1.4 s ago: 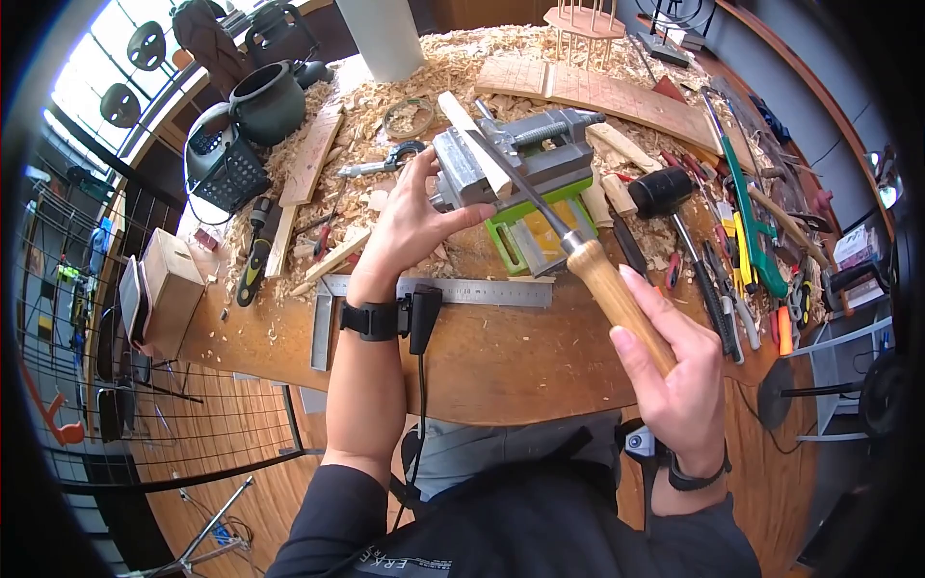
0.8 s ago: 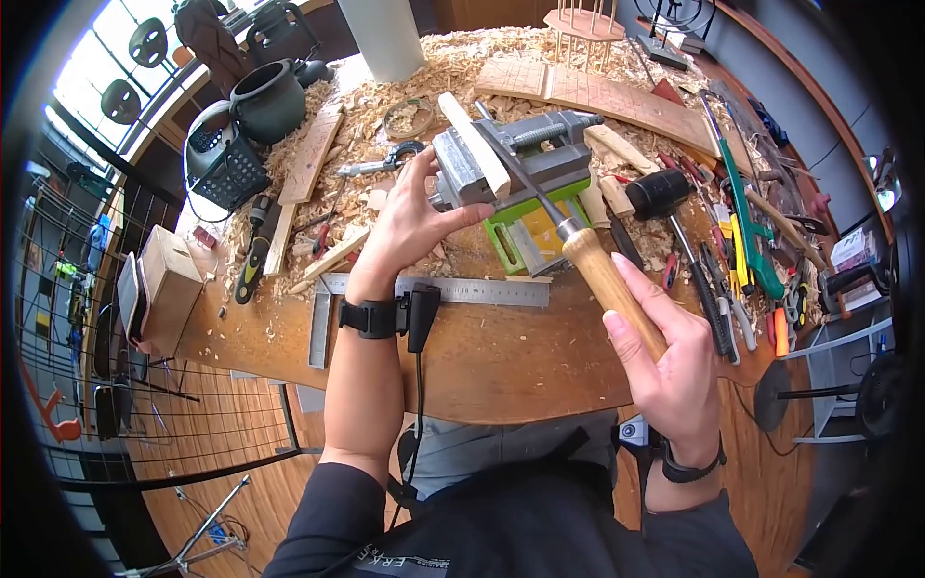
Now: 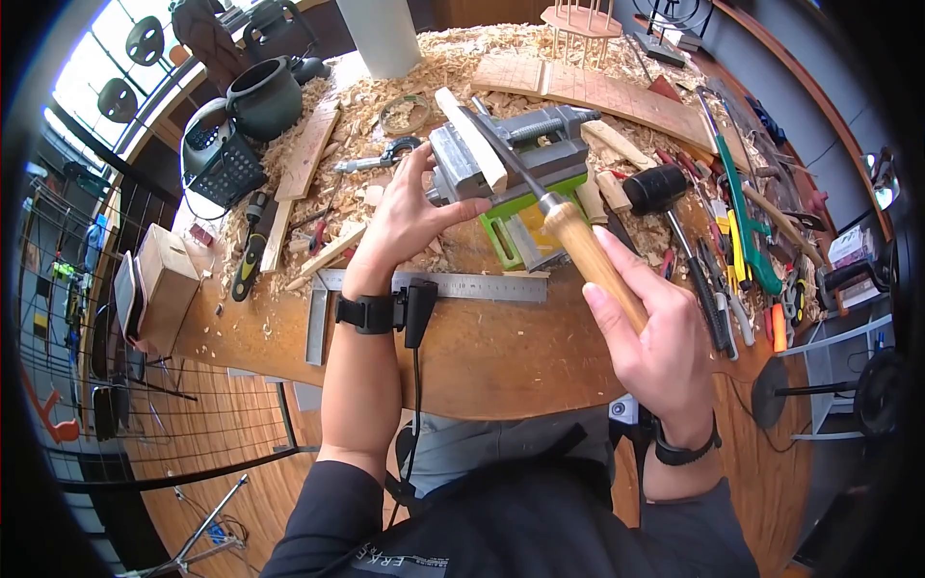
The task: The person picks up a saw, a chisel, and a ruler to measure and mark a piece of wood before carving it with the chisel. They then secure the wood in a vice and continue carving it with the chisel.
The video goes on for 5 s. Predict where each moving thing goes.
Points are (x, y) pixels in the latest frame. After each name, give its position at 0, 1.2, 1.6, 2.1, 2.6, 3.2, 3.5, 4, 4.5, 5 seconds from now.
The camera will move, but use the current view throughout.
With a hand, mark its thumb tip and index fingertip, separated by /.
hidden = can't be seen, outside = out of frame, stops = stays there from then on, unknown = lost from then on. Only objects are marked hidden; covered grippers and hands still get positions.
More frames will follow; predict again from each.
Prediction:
wooden-handled chisel: (556, 211) (570, 198) (558, 195) (565, 194) (559, 197) (555, 192) (549, 198) (555, 191) (550, 186) (547, 186)
right hand: (601, 296)/(611, 239) (615, 266)/(615, 228) (606, 265)/(602, 228) (610, 270)/(606, 231) (607, 266)/(601, 232) (598, 257)/(593, 224) (599, 266)/(595, 230) (602, 260)/(597, 224) (596, 250)/(590, 219) (591, 251)/(590, 222)

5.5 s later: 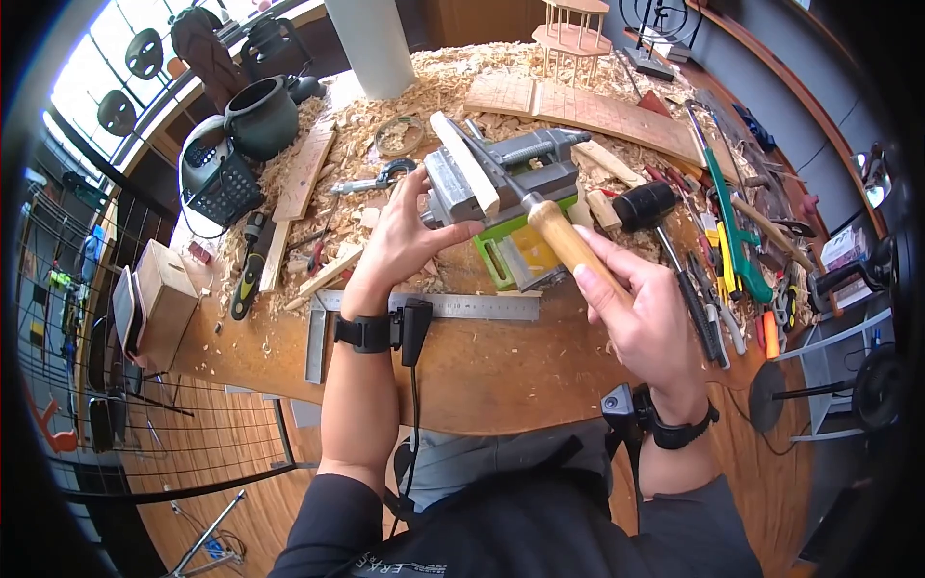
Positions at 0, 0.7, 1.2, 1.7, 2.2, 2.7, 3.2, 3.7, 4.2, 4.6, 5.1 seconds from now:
wooden-handled chisel: (536, 208) (521, 164) (624, 259) (620, 323) (608, 325) (596, 313) (584, 300) (572, 288) (547, 248) (539, 249) (534, 237)
right hand: (579, 270)/(579, 239) (570, 225)/(575, 194) (654, 349)/(674, 289) (653, 408)/(671, 350) (637, 413)/(657, 352) (632, 408)/(649, 343) (621, 392)/(638, 331) (612, 377)/(626, 315) (591, 332)/(605, 270) (581, 328)/(589, 266) (575, 319)/(588, 260)

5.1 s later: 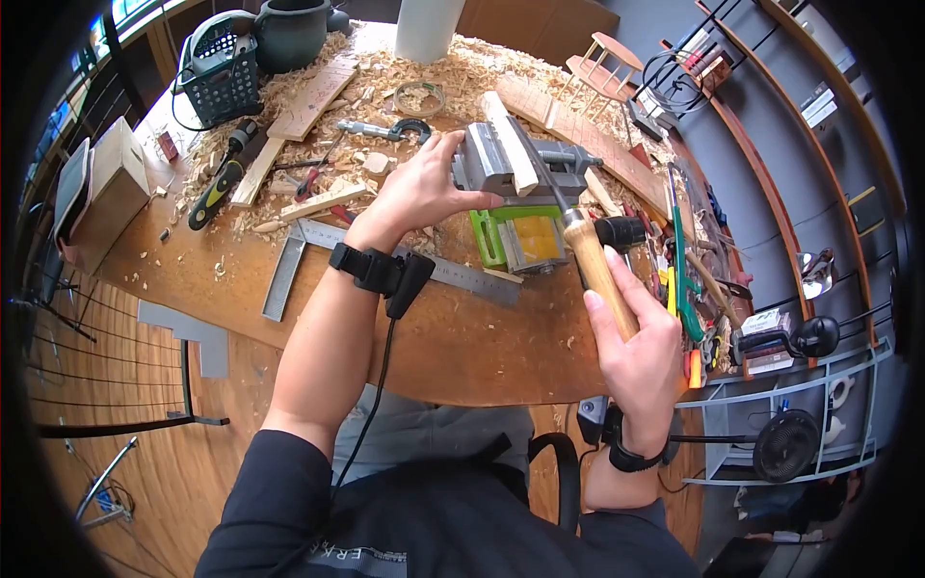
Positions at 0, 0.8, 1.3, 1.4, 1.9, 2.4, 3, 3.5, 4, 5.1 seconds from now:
wooden-handled chisel: (575, 223) (644, 199) (596, 230) (590, 230) (582, 223) (584, 224) (576, 217) (570, 214) (564, 201) (562, 186)
right hand: (595, 297)/(612, 253) (649, 283)/(672, 238) (620, 314)/(639, 260) (619, 312)/(637, 257) (609, 302)/(624, 245) (609, 306)/(625, 247) (600, 303)/(619, 244) (596, 302)/(614, 243) (593, 287)/(607, 232) (592, 267)/(608, 210)

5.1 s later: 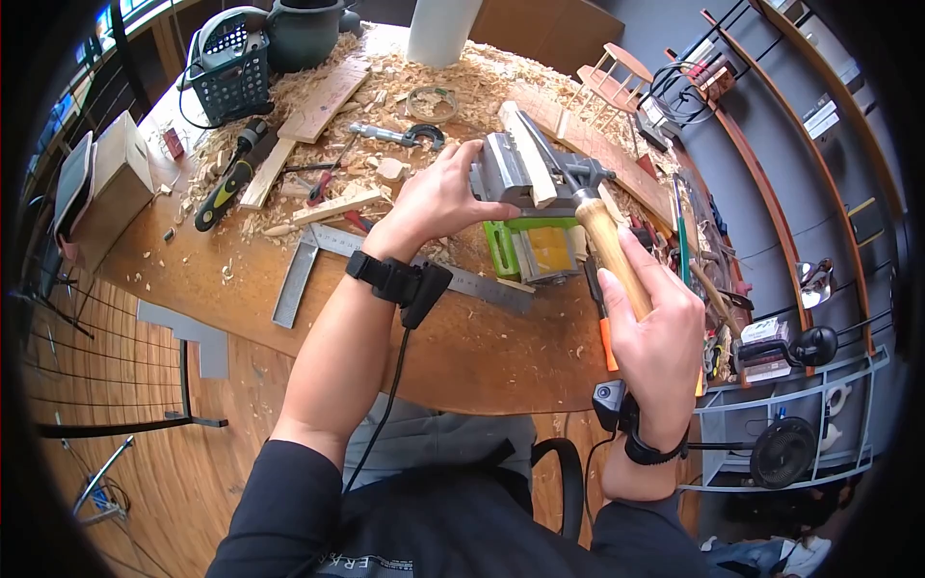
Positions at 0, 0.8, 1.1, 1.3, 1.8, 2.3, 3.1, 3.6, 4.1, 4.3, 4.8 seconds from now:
wooden-handled chisel: (585, 202) (581, 191) (635, 207) (620, 257) (591, 251) (603, 233) (593, 220) (607, 236) (608, 231) (610, 236) (603, 227)
right hand: (612, 282)/(628, 227) (605, 266)/(622, 219) (654, 284)/(672, 240) (645, 332)/(662, 287) (623, 327)/(640, 280) (628, 311)/(645, 264) (621, 297)/(636, 252) (631, 309)/(649, 265) (636, 305)/(649, 266) (632, 306)/(647, 266) (626, 295)/(639, 255)

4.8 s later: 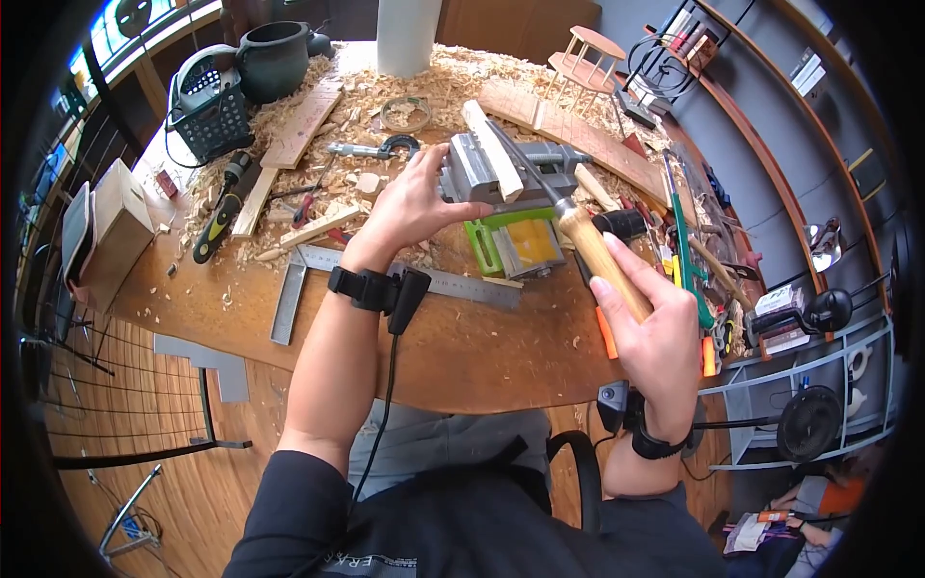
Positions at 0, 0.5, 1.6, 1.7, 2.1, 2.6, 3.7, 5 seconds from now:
wooden-handled chisel: (568, 212) (562, 201) (552, 191) (542, 180) (554, 168) (552, 193) (537, 173) (616, 307)
right hand: (600, 280)/(611, 236) (594, 270)/(606, 231) (580, 256)/(592, 216) (577, 251)/(589, 212) (587, 239)/(598, 200) (590, 267)/(602, 218) (578, 243)/(588, 197) (645, 382)/(658, 335)

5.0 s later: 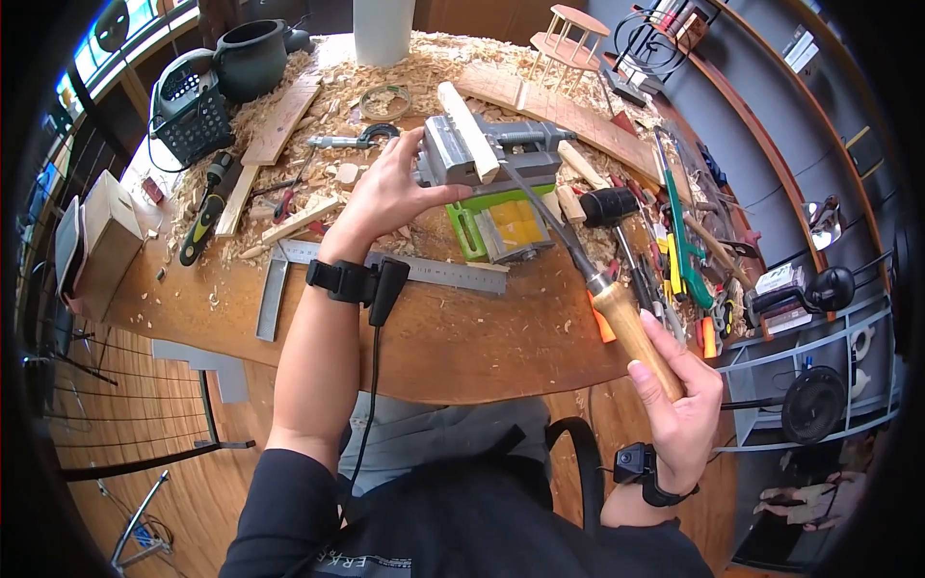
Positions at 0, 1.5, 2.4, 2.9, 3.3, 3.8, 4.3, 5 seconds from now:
wooden-handled chisel: (603, 288) (590, 290) (591, 260) (589, 271) (581, 258) (577, 252) (570, 240) (565, 238)
right hand: (637, 368)/(650, 317) (616, 368)/(632, 314) (617, 347)/(634, 293) (624, 351)/(641, 297) (618, 338)/(631, 286) (614, 329)/(626, 278) (602, 321)/(617, 270) (596, 322)/(612, 269)

